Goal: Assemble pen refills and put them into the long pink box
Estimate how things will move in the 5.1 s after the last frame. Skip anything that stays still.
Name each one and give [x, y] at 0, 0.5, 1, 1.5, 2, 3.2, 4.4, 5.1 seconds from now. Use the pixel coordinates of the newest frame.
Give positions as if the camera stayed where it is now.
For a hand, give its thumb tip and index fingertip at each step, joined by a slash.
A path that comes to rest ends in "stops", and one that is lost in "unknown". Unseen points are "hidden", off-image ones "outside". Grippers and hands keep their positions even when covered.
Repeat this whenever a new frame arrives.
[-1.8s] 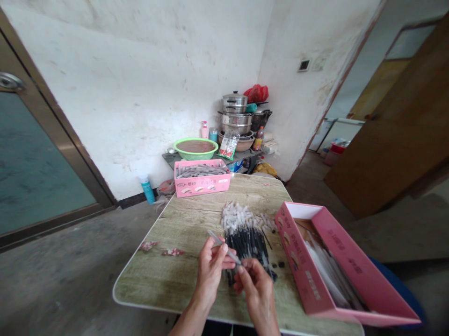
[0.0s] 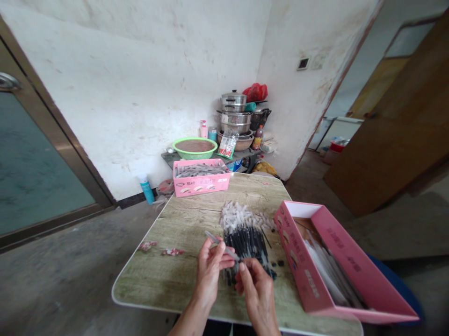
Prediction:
small black pen end plug: [239, 261] [242, 262] [247, 262] [264, 254] hidden hidden hidden hidden
right hand: [242, 265]/[239, 269] [246, 263]/[241, 279] [250, 264]/[247, 271] [270, 259]/[267, 257] [287, 273]/[279, 275] [250, 269]/[254, 271] [251, 269]/[246, 274] [248, 269]/[247, 273]

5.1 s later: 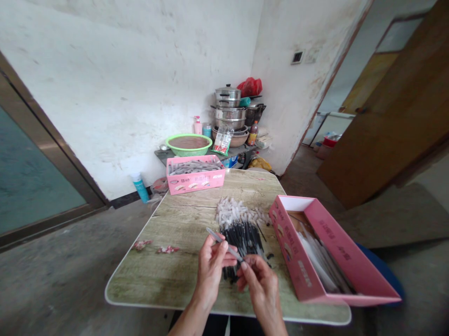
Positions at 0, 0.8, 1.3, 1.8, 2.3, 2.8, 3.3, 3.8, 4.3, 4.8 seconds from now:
translucent pen barrel with dark refill: [224, 244] [223, 243] [222, 241] [218, 238] [221, 244] [220, 249] [232, 260] stops
small black pen end plug: [242, 261] [242, 261] [231, 263] [221, 262] [217, 271] [214, 276] [220, 290] [219, 291] stops
small translucent pen tip: hidden hidden hidden hidden [238, 213] [238, 220] [247, 228] [246, 230] stops
left hand: [227, 241]/[224, 239] [225, 242]/[223, 239] [224, 238]/[227, 234] [221, 236]/[222, 229] [223, 245]/[225, 237] [223, 246]/[228, 241] [235, 258]/[240, 252] stops
right hand: [244, 263]/[242, 267] [244, 261]/[240, 271] [250, 257]/[241, 262] [245, 249]/[242, 253] [236, 215]/[236, 217] [239, 216]/[237, 222] [248, 227]/[244, 231] [247, 232]/[244, 237] [244, 232]/[244, 243] [244, 235]/[245, 246]

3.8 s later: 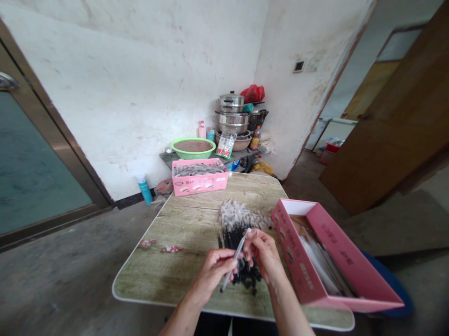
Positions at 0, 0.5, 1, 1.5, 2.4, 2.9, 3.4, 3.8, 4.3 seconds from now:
translucent pen barrel with dark refill: [234, 261] [232, 261] [233, 261] [233, 262] [235, 258] [220, 249] [222, 246] [227, 245] [219, 256]
small translucent pen tip: [248, 231] [246, 231] [246, 233] [246, 234] [247, 231] [220, 214] [220, 215] [222, 214] [210, 238]
left hand: [237, 258]/[241, 254] [236, 259]/[241, 255] [237, 257]/[242, 256] [238, 257]/[243, 257] [241, 251]/[245, 253] [223, 228]/[226, 225] [223, 234]/[226, 232] [226, 233]/[229, 231] [207, 212]/[211, 215]
right hand: [250, 233]/[247, 238] [247, 233]/[247, 244] [246, 236]/[247, 246] [248, 234]/[243, 241] [248, 232]/[243, 240] [225, 262]/[221, 276] [222, 266]/[221, 278] [233, 256]/[223, 263] [228, 273]/[234, 293]

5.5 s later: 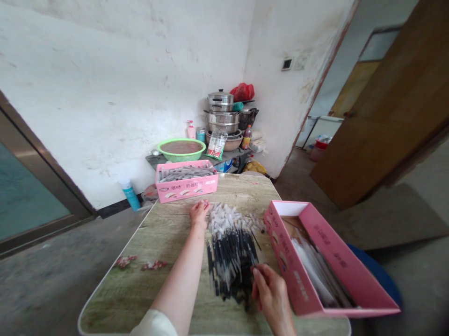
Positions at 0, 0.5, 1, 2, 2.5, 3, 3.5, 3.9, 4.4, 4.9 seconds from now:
translucent pen barrel with dark refill: [251, 257] [279, 244] hidden hidden hidden hidden hidden hidden hidden hidden
small translucent pen tip: [208, 206] [222, 234] [225, 251] [218, 246] [217, 248] [212, 245] [213, 247] [213, 247] [212, 247] [208, 245]
empty translucent pen barrel: hidden hidden hidden [248, 262] [245, 255] [225, 265] [224, 265] [225, 264] [222, 264] [216, 265]
left hand: [204, 198]/[205, 202] [222, 233]/[225, 230] [223, 249]/[228, 243] [216, 246]/[217, 241] [214, 247]/[214, 243] [208, 243]/[211, 237] [211, 246]/[213, 240] [211, 246]/[213, 242] [209, 243]/[214, 239] [209, 242]/[219, 241]
right hand: [255, 266]/[251, 273] [279, 251]/[278, 246] [317, 269]/[316, 272] [248, 267]/[243, 267] [245, 259]/[242, 258] [232, 279]/[232, 290] [229, 279]/[230, 290] [231, 278]/[228, 274] [228, 278]/[224, 281] [220, 283]/[215, 276]

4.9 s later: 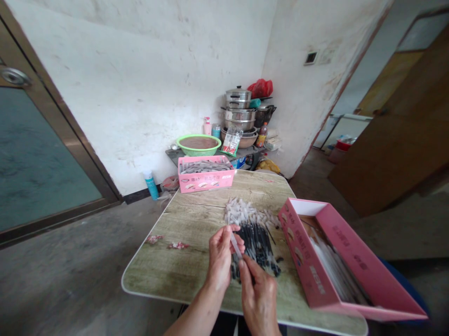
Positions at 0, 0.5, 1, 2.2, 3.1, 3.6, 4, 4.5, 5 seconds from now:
small translucent pen tip: [230, 231] [233, 229] [214, 227] [206, 227] [206, 218] [202, 217] [206, 214] [210, 212] [205, 213]
empty translucent pen barrel: [237, 249] [240, 247] [224, 245] [221, 238] [220, 232] [213, 230] [209, 220] [211, 227] [215, 227]
thin pen refill: hidden hidden hidden hidden [256, 270] [246, 258] [254, 262] [252, 271] [254, 277]
left hand: [231, 228]/[239, 229] [235, 236]/[239, 231] [221, 232]/[224, 235] [213, 229]/[217, 230] [222, 229]/[224, 230] [232, 238]/[236, 243] [218, 221]/[209, 210] [215, 225]/[211, 218] [216, 225]/[215, 221]
right hand: [241, 265]/[235, 260] [242, 257]/[238, 252] [285, 273]/[282, 271] [273, 293]/[271, 291] [265, 281]/[261, 280] [254, 267]/[251, 267] [260, 271]/[257, 273] [263, 283]/[260, 284] [268, 291]/[264, 293]

